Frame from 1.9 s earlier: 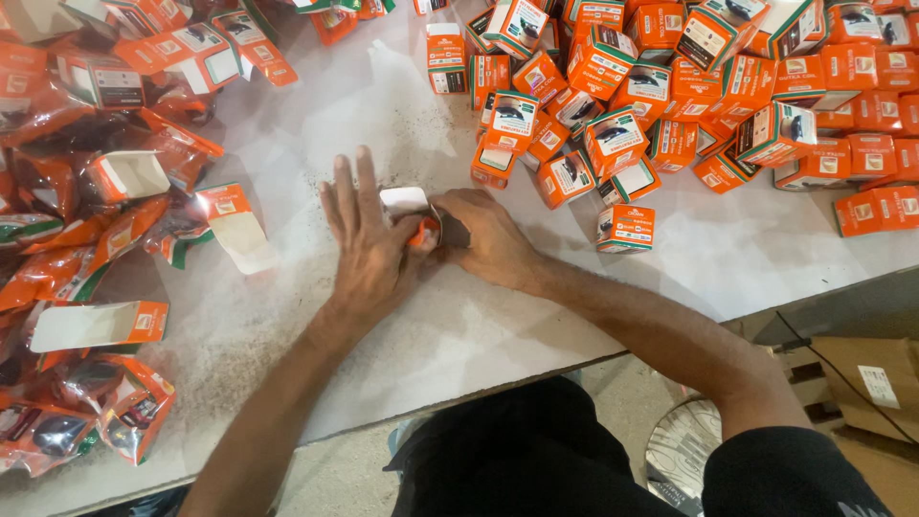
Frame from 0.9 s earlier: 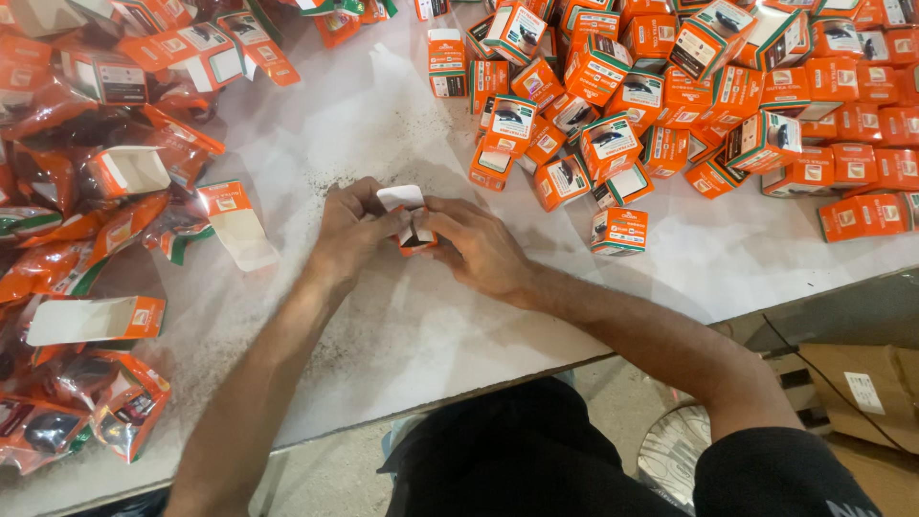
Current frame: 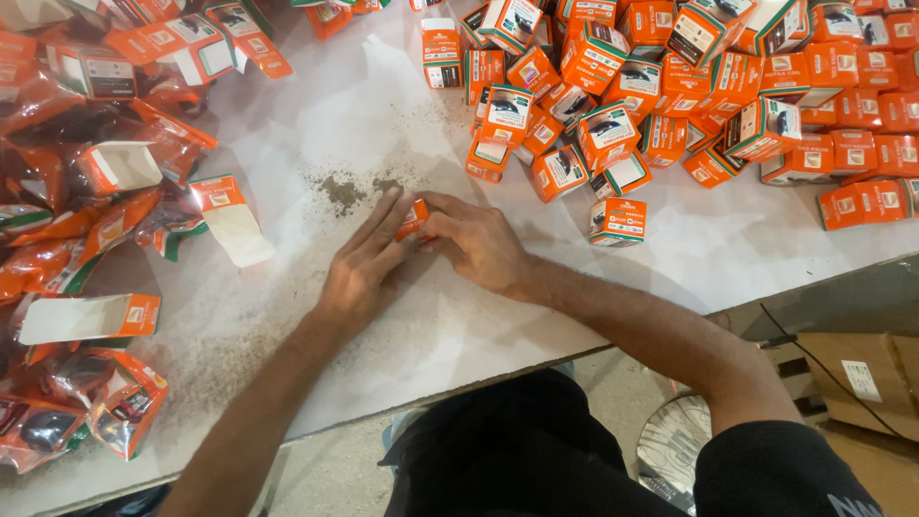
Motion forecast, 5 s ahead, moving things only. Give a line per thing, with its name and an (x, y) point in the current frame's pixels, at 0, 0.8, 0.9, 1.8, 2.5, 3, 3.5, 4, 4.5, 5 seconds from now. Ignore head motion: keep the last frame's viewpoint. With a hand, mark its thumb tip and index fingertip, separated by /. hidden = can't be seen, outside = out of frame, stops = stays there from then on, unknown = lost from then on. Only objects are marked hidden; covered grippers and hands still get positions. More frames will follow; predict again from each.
small orange carton: (415, 221) (527, 12) stops
small orange carton: (230, 217) (415, 208) (413, 207) (423, 235) (399, 224) (401, 222) (400, 223) (408, 229) (399, 223) (556, 181)
orange plastic pouch: (169, 225) (169, 225) (162, 212) (406, 209) (411, 243) (405, 228) hidden hidden hidden hidden
small orange carton: (507, 113) (507, 113) (507, 113) (507, 113) (507, 113) (507, 113) (507, 113) (507, 113) (507, 113) (530, 108)
small orange carton: (487, 157) (487, 157) (487, 157) (487, 157) (487, 157) (487, 157) (487, 157) (487, 157) (487, 157) (513, 156)
small orange carton: (559, 171) (559, 171) (559, 171) (559, 171) (559, 171) (559, 171) (559, 171) (559, 171) (559, 171) (572, 126)
left hand: (417, 256)/(414, 240) (271, 216)/(264, 184) (194, 230)/(163, 204) (424, 254)/(407, 221) (423, 252)/(411, 229) (402, 214)/(377, 186) (398, 225)/(398, 209) (403, 250)/(402, 223) (408, 261)/(404, 228) (553, 198)/(497, 89)
right hand: (435, 247)/(423, 228) (414, 235)/(411, 181) (412, 233)/(420, 165) (434, 246)/(415, 207) (439, 247)/(420, 200) (434, 250)/(418, 199) (423, 249)/(422, 219) (424, 250)/(435, 224) (425, 242)/(383, 203) (553, 231)/(582, 171)

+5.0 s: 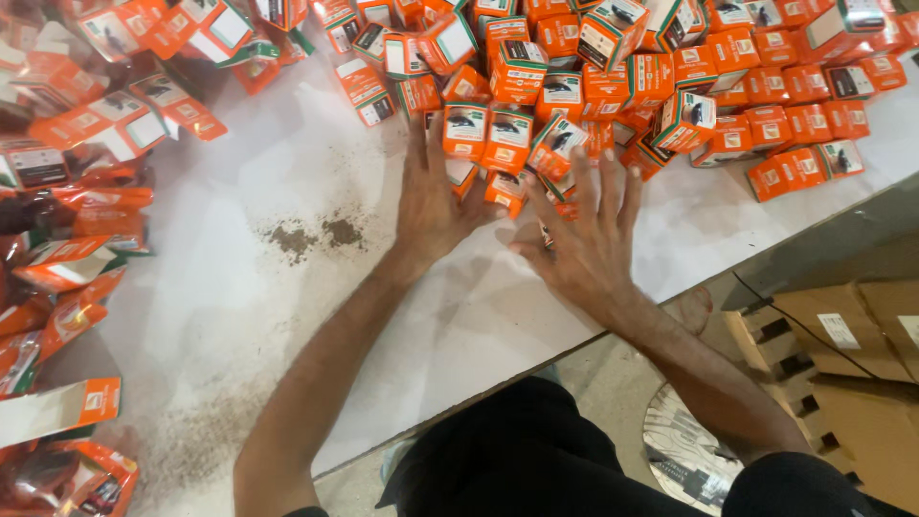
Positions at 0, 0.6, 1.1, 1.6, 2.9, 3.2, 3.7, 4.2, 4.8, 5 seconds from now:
small orange carton: hidden (255, 60) (404, 192) (405, 194) (403, 241) (395, 237) (391, 242) (390, 240) (396, 241) (405, 238)
small orange carton: hidden hidden hidden (271, 60) (175, 291) stops
orange plastic pouch: hidden hidden (259, 52) (286, 88) (385, 241) (386, 237) (392, 248) (388, 245) hidden hidden
small orange carton: (464, 131) (499, 105) stops
small orange carton: (458, 177) (479, 150) stops
small orange carton: (507, 141) (552, 119) stops
small orange carton: (557, 146) (601, 121) stops
small orange carton: (560, 223) (591, 193) stops
left hand: (507, 209)/(434, 115) (351, 100)/(308, 52) (382, 178)/(396, 131) (338, 95)/(318, 60) (400, 257)/(391, 230) (396, 243)/(349, 204) (381, 274)/(355, 239) (388, 236)/(355, 213) (384, 229)/(385, 234) (390, 232)/(392, 211)
right hand: (512, 241)/(528, 180) (522, 260)/(544, 238) (410, 212)/(412, 137) (415, 221)/(411, 162) (419, 278)/(405, 223) (418, 276)/(404, 219) (417, 273)/(408, 219) (419, 276)/(405, 221) (417, 267)/(403, 232) (424, 261)/(414, 229)

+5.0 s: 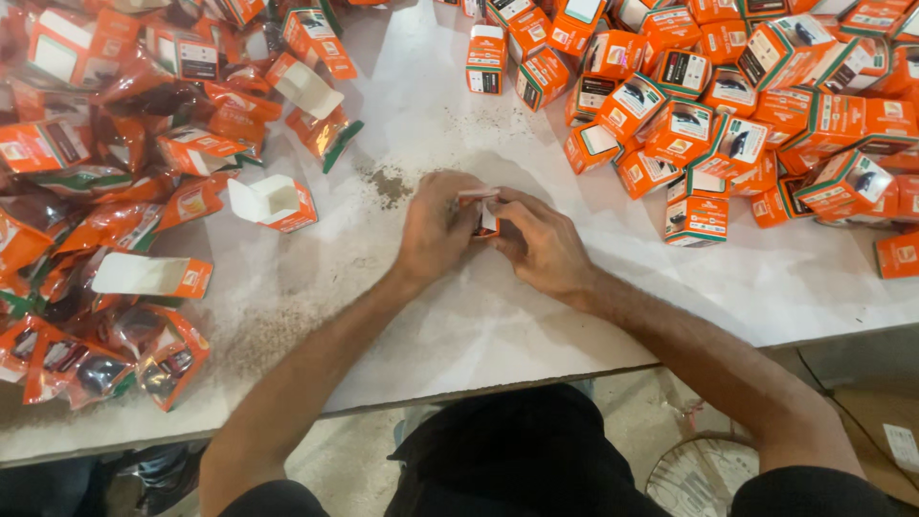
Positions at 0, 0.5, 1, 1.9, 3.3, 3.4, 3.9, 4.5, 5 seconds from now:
small orange carton: (484, 215) (489, 217) (578, 106) (627, 105) stops
small orange carton: (279, 203) (279, 203) (275, 200) (465, 218) (460, 209) (461, 212) (465, 217) (493, 164) (550, 102)
small orange carton: hidden hidden hidden hidden hidden hidden hidden (401, 177) (486, 192)
small orange carton: (303, 85) (303, 85) (303, 85) (303, 85) (303, 85) (303, 85) (303, 85) (303, 85) (337, 104)
orange plastic pouch: (326, 135) (326, 135) (326, 135) (387, 187) (458, 215) hidden hidden hidden hidden
left hand: (472, 206)/(480, 186) (489, 239)/(482, 218) (304, 218)/(269, 186) (399, 206)/(392, 180) (439, 195)/(448, 201) (451, 199)/(454, 201) (463, 229)/(459, 214) (430, 217)/(413, 184) (350, 159)/(348, 103)
right hand: (495, 242)/(496, 209) (497, 242)/(493, 213) (540, 174)/(567, 129) (468, 253)/(472, 200) (478, 244)/(467, 203) (483, 247)/(467, 206) (479, 241)/(483, 195) (511, 184)/(496, 160) (479, 224)/(490, 162)

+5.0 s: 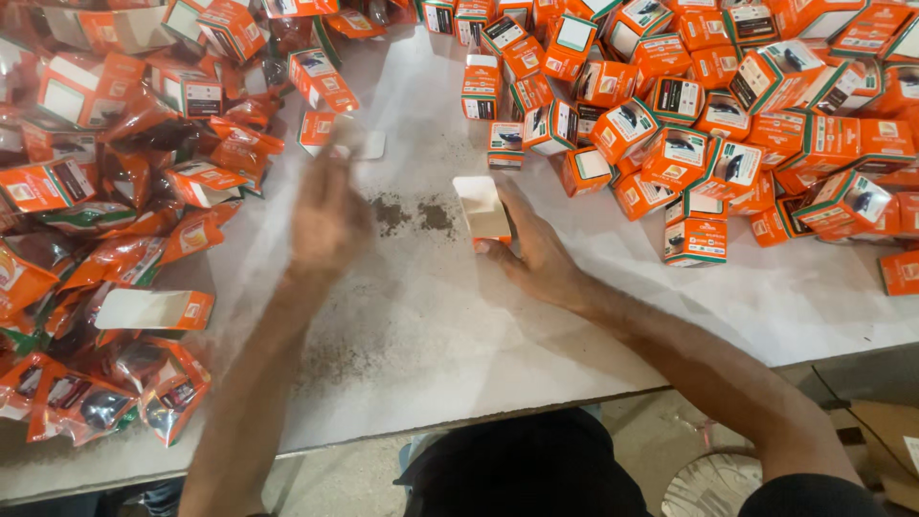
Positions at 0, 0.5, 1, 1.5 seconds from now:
small orange carton: (485, 214) (463, 235) (457, 237) (451, 231)
small orange carton: (336, 136) (356, 142) stops
orange plastic pouch: hidden (340, 212) (464, 248) hidden
left hand: (351, 185)/(348, 132) (342, 226)/(342, 197) (460, 258)/(459, 235) (450, 225)/(452, 212)
right hand: (479, 246)/(489, 184) (471, 264)/(466, 214) (473, 269)/(462, 215) (478, 266)/(467, 223)

